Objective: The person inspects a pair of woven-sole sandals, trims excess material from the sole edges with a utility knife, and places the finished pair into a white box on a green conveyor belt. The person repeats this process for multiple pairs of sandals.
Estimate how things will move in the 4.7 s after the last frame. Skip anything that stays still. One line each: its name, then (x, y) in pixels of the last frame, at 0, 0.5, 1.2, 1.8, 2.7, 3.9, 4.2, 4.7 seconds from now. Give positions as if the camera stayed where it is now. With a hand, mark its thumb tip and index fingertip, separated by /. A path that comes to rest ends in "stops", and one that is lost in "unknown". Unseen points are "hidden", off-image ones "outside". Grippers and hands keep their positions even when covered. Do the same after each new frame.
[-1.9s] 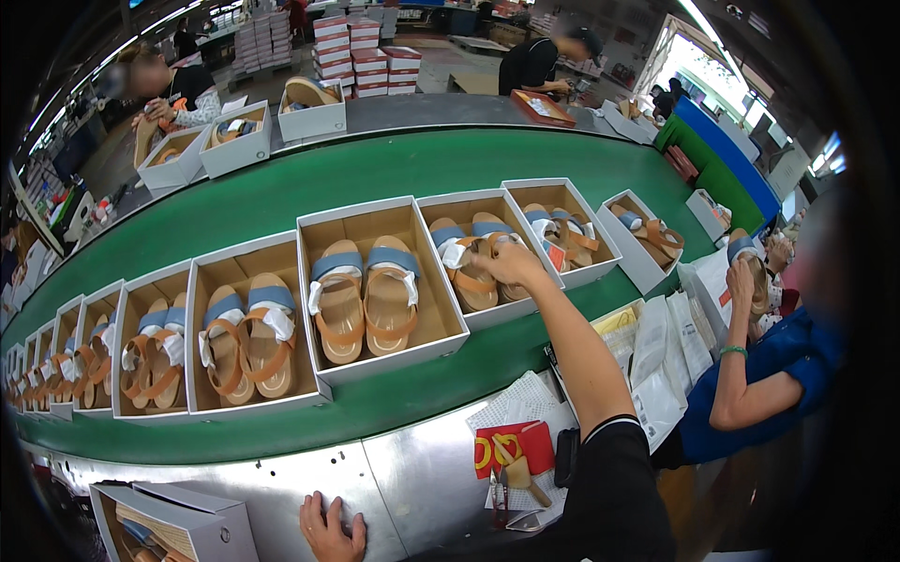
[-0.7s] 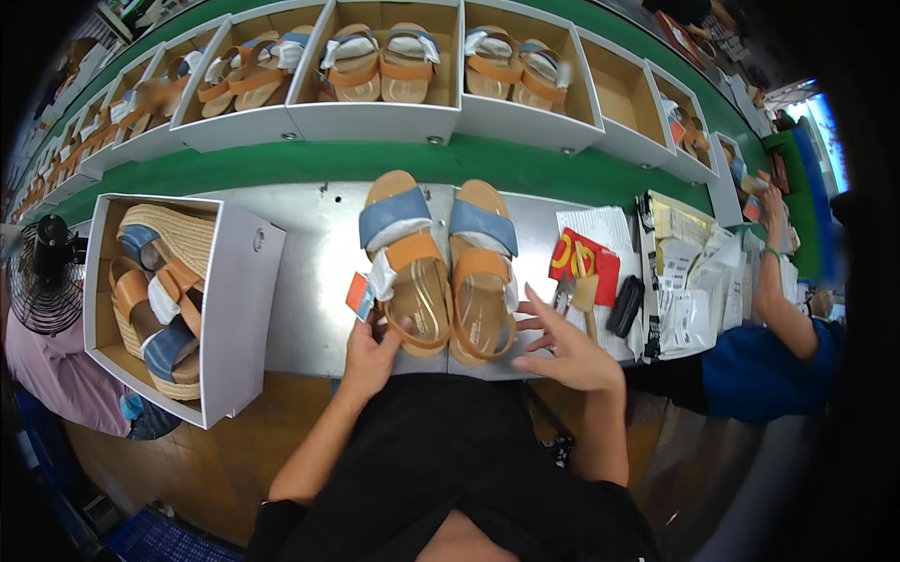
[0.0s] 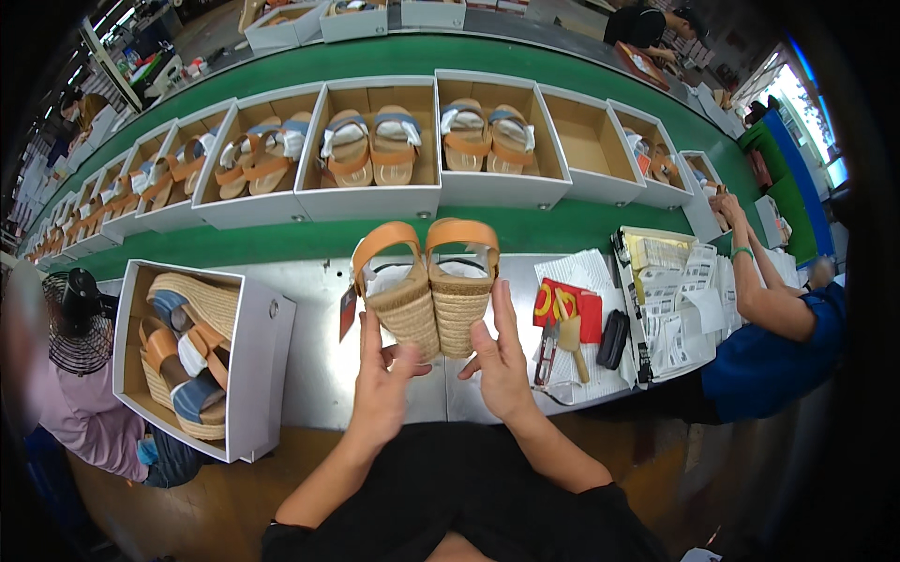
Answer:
wedge sandal with hang tag: (395, 292) (390, 270) (371, 229) (371, 236) (383, 233) (351, 277) (390, 265) (396, 266)
blue and tan wedge sandal: (461, 285) (460, 269) (458, 233) (484, 249) (460, 296) (436, 319) (454, 309) (451, 311)
tan rubber eraser wedge: (570, 333) (570, 333) (570, 333) (570, 333) hidden (561, 330) (575, 314) (512, 314)
left hand: (403, 338)/(381, 300) (422, 327)/(362, 278) (435, 270)/(410, 256) (441, 282)/(420, 271) (437, 305)/(408, 270) (419, 354)/(386, 319) (430, 343)/(396, 319) (430, 344)/(396, 315)
right hand: (478, 326)/(500, 283) (461, 319)/(493, 271) (445, 317)/(439, 313) (464, 374)/(465, 366) (506, 290)/(496, 250) (564, 339)/(577, 331) (568, 324)/(581, 312) (492, 322)/(505, 314)

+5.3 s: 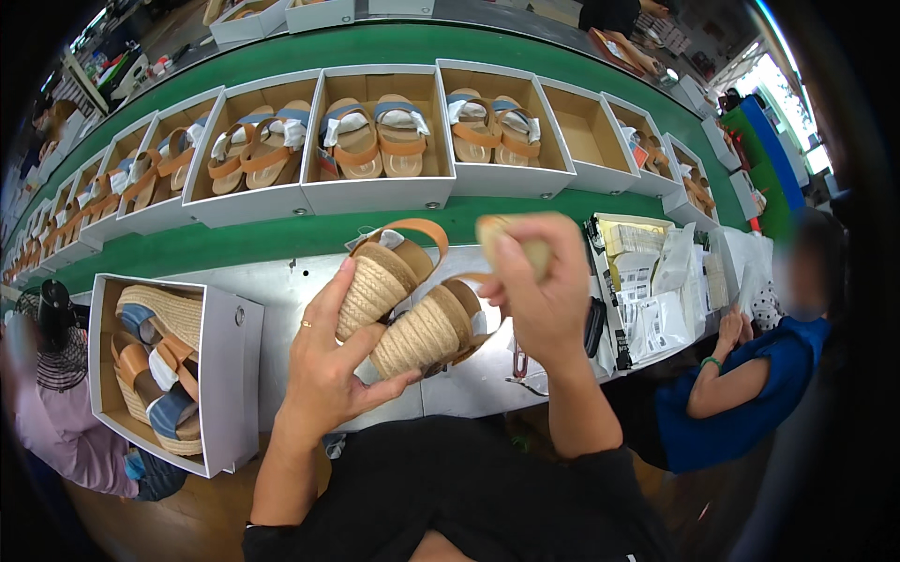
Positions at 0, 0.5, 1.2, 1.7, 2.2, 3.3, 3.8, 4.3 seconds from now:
wedge sandal with hang tag: (380, 281) (386, 294) (393, 326) (366, 311) (331, 294) (351, 329) (336, 305) (344, 317)
blue and tan wedge sandal: (429, 330) (432, 344) (451, 384) (413, 367) (383, 352) (400, 382) (390, 346) (405, 314)
tan rubber eraser wedge: (515, 249) (498, 318) (497, 342) (428, 281) (369, 269) (366, 267) (508, 297) (496, 308)
left hand: (410, 372)/(383, 334) (411, 382)/(384, 346) (426, 416)/(408, 379) (397, 402)/(376, 357) (363, 386)/(337, 344) (381, 417)/(356, 375) (369, 387)/(339, 347) (380, 396)/(356, 379)
right hand: (493, 258)/(501, 248) (465, 312)/(472, 299) (473, 347)/(479, 335) (418, 286)/(422, 269) (365, 289)/(367, 271) (361, 281)/(361, 268) (506, 303)/(519, 271) (405, 363)/(433, 315)

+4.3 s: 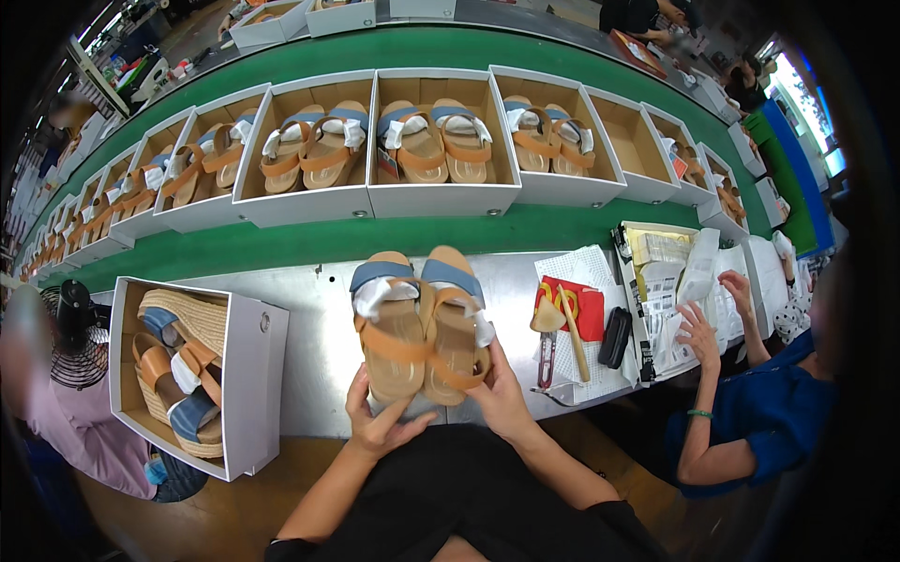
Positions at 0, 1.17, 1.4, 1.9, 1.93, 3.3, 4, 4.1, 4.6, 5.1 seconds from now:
wedge sandal with hang tag: (390, 326) (376, 337) (376, 341) (361, 323) (357, 323) (375, 350) (376, 347) (369, 350) (357, 317) (357, 317)
blue and tan wedge sandal: (454, 323) (497, 333) (494, 335) (524, 298) (532, 295) (481, 354) (485, 350) (489, 355) (443, 404) (449, 412)
left hand: (426, 408)/(402, 391) (399, 370)/(377, 326) (403, 369)/(381, 325) (352, 384)/(350, 343) (341, 381)/(345, 343) (336, 362)/(333, 322) (340, 348)/(347, 326) (333, 346)/(345, 334) (403, 342)/(386, 295) (431, 357)/(418, 313)
right hand: (456, 373)/(482, 325) (522, 363)/(470, 344) (527, 369)/(469, 352) (533, 350)/(493, 327) (533, 349)/(494, 325) (511, 350)/(507, 303) (510, 354)/(511, 306) (516, 354)/(516, 308) (472, 403)/(457, 368) (542, 368)/(555, 344)

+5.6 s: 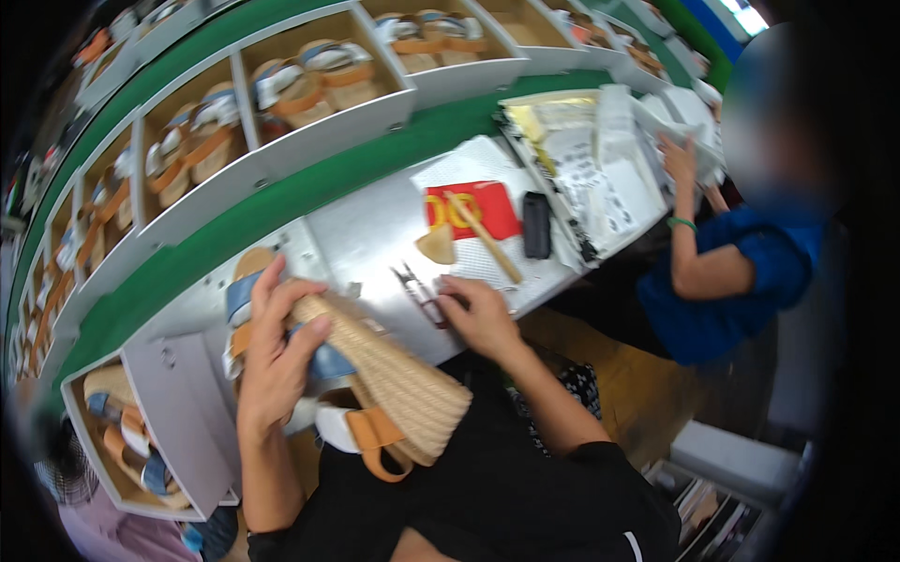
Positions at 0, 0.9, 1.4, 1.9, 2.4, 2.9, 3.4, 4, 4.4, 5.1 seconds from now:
wedge sandal with hang tag: (249, 302) (249, 302) (249, 302) (249, 302) (249, 302) (249, 302) (268, 329) (268, 281) (176, 269) (124, 306)
blue and tan wedge sandal: (382, 379) (385, 370) (382, 378) (369, 385) (372, 378) (357, 344) (510, 147) (551, 38) hidden hidden
white shoe box: (532, 31) (532, 31) (532, 31) (532, 31) (532, 31) (532, 31) (532, 31) (532, 31) outside (208, 124)
left hand: (331, 324)/(319, 284) (354, 353)/(328, 296) (335, 325)/(336, 295) (342, 337)/(335, 297) (360, 365)/(323, 304) (301, 333)/(266, 272) (227, 336)/(244, 321) (252, 355)/(250, 344) (226, 305)/(230, 294) (75, 404)/(67, 296)
right hand: (448, 298)/(448, 282) (458, 280)/(465, 271) (460, 277)/(466, 273) (390, 369)/(382, 354) (420, 386)/(408, 324) (401, 393)/(389, 288) (543, 184)/(514, 162) (558, 41)/(584, 36) (608, 61)/(612, 64) (554, 130)/(522, 88)

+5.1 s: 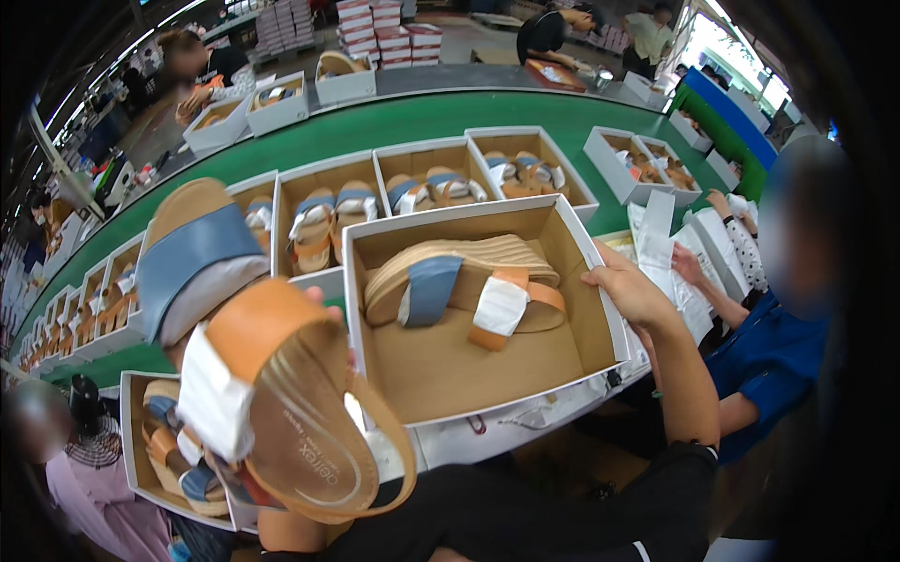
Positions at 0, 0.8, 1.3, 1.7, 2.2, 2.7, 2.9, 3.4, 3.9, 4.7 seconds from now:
wedge sandal with hang tag: (260, 351) (403, 430) (369, 445) (190, 137) (190, 137) (190, 137) (190, 137) (190, 137) (190, 137) hidden
white shoe box: (482, 309) (436, 438) (401, 410) (419, 222) (356, 107) (170, 182) stops
wedge sandal with hang tag: (506, 174) (506, 174) (506, 174) (506, 174) (506, 174) (506, 174) (514, 173) (531, 171) (427, 217) (355, 402)
blue and tan wedge sandal: (540, 174) (540, 174) (540, 174) (540, 174) (540, 174) (540, 174) (540, 174) (563, 158) (483, 179) (393, 384)
left hand: (202, 405)/(230, 327) (401, 485)/(403, 411) (427, 477)/(426, 440) (324, 398)/(317, 390) (370, 408)/(357, 400) (358, 413)/(352, 402) (355, 412)/(350, 402) (344, 415)/(339, 406) (397, 402)/(381, 367) (365, 456)/(338, 425)
right hand: (596, 281)/(577, 247) (504, 392)/(490, 371) (506, 392)/(492, 341) (565, 250)/(554, 214) (419, 86)/(430, 77) (293, 160)/(294, 151) (462, 125)/(466, 117) (552, 170)/(560, 169) (492, 243)/(500, 246) (432, 454)/(444, 398)

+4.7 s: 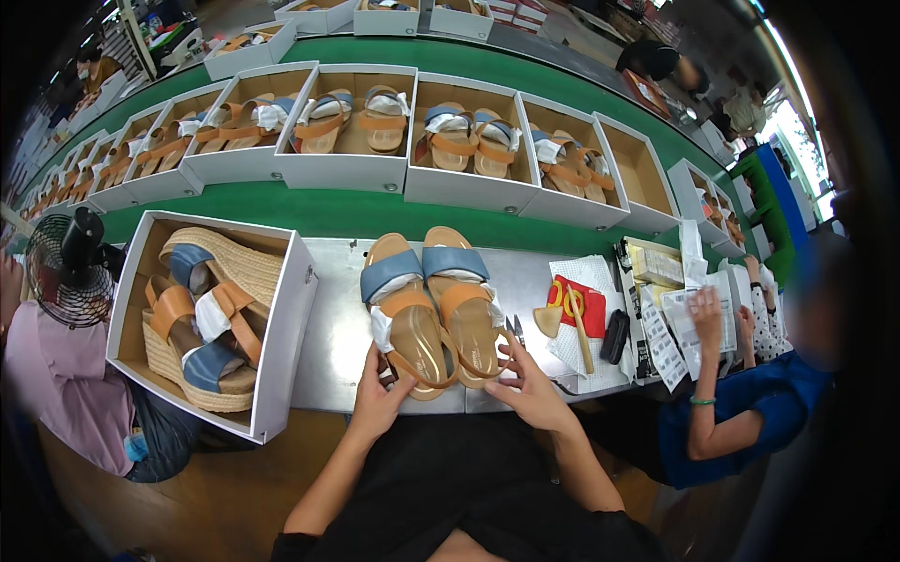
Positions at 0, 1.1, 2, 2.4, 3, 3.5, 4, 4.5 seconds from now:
wedge sandal with hang tag: (405, 315) (390, 317) (412, 322) (408, 311) (417, 312) (436, 315) (432, 328) (388, 329)
blue and tan wedge sandal: (463, 303) (495, 313) (522, 319) (521, 312) (543, 300) (539, 304) (525, 310) (510, 315)
left hand: (415, 372)/(387, 334) (369, 331)/(411, 312) (393, 341)/(441, 317) (364, 346)/(404, 318) (397, 327)/(386, 276) (415, 325)/(399, 275) (413, 325)/(404, 287) (328, 313)/(324, 295)
right hand: (487, 383)/(507, 331) (525, 335)/(478, 328) (522, 352)/(499, 333) (547, 360)/(529, 338) (579, 299)/(560, 270) (584, 295)/(565, 270) (568, 304)/(558, 276) (547, 317)/(532, 295)

